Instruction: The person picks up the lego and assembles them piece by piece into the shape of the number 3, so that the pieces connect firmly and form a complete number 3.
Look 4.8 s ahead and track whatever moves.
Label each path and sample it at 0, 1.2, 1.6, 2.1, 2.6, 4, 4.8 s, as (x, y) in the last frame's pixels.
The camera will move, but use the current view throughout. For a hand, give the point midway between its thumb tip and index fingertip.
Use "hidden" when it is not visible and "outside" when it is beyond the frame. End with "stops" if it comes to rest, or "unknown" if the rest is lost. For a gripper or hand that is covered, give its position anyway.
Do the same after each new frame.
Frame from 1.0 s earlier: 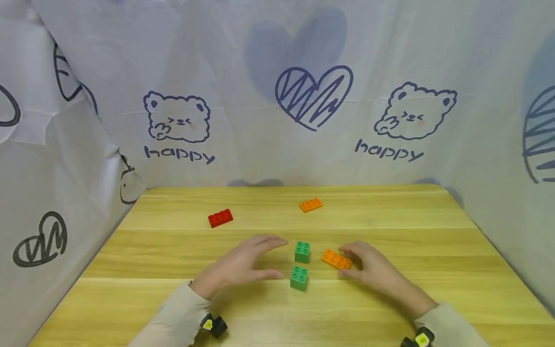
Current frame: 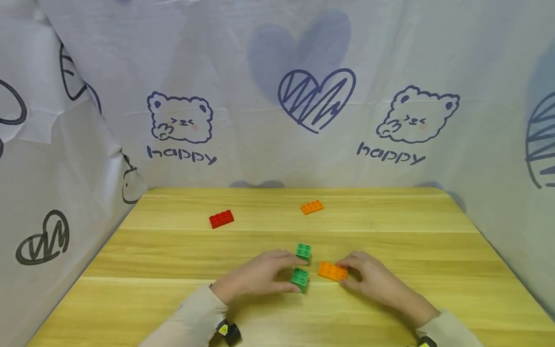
orange flat lego plate: (333, 272) (328, 285) (328, 285) (327, 286) (326, 287) (320, 281) (318, 281)
green square lego brick: (300, 280) (299, 279) (300, 278) (306, 272) (320, 269) (332, 279) (329, 278)
left hand: (301, 271) (299, 273) (298, 273) (304, 266) (317, 266) (329, 274) (328, 274)
right hand: (332, 269) (328, 280) stops

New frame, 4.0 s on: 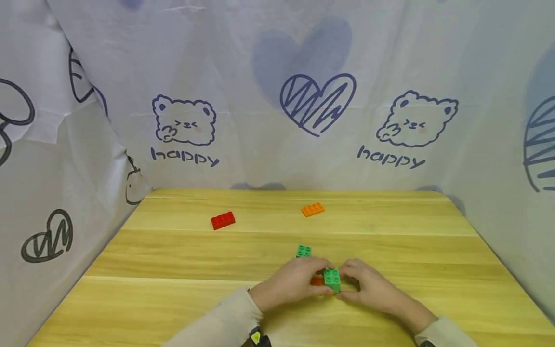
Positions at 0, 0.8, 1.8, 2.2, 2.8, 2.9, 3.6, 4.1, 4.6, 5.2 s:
left hand: (330, 275) (328, 275) (329, 275) (329, 277) (327, 279) (327, 279) (326, 281) (319, 273) (296, 239) (267, 218)

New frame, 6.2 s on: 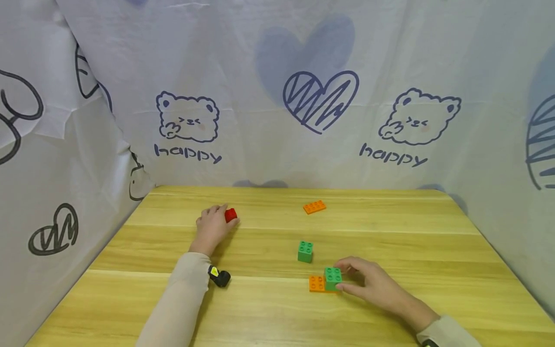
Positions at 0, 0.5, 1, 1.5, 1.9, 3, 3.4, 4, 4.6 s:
red flat lego plate: (229, 215) (228, 215) (229, 215) (233, 209) (242, 206) (281, 214) (297, 227) (316, 249) (326, 266)
left hand: (234, 210) (230, 211) (230, 211) (234, 207) (243, 205) (284, 213) (300, 225) (319, 244) (329, 259)

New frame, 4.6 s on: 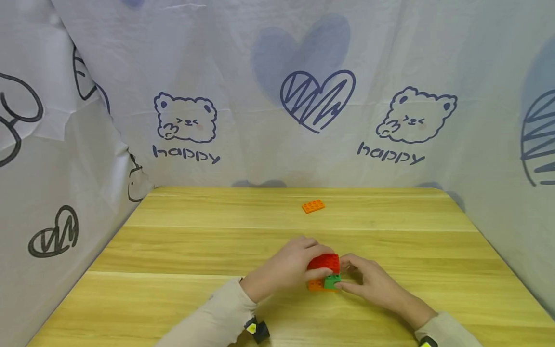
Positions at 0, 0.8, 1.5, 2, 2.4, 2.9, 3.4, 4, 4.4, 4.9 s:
left hand: (328, 258) (330, 264) (331, 266) (329, 268) (329, 267) (328, 267) (324, 270) stops

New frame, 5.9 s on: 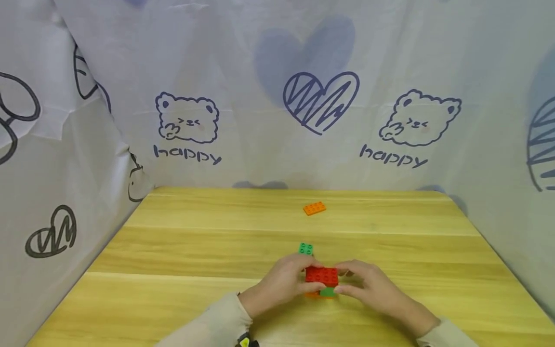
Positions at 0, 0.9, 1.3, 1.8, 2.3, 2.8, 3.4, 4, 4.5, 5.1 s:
green square lego brick: (306, 250) (306, 250) (306, 250) (306, 250) (307, 245) (311, 245) (322, 240) (332, 244) (335, 254) (333, 262)
right hand: (329, 271) (324, 245) (314, 240) (305, 241) (305, 242) (309, 241) (319, 235) (328, 240) (332, 248) (330, 255)

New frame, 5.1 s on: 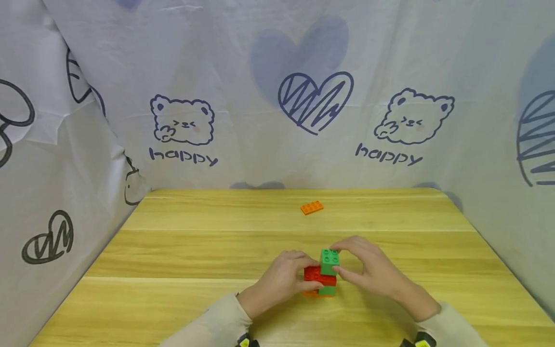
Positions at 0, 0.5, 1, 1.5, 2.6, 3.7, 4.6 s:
left hand: (318, 272) (318, 273) (317, 272) (318, 272) (317, 271) (304, 216) (307, 205)

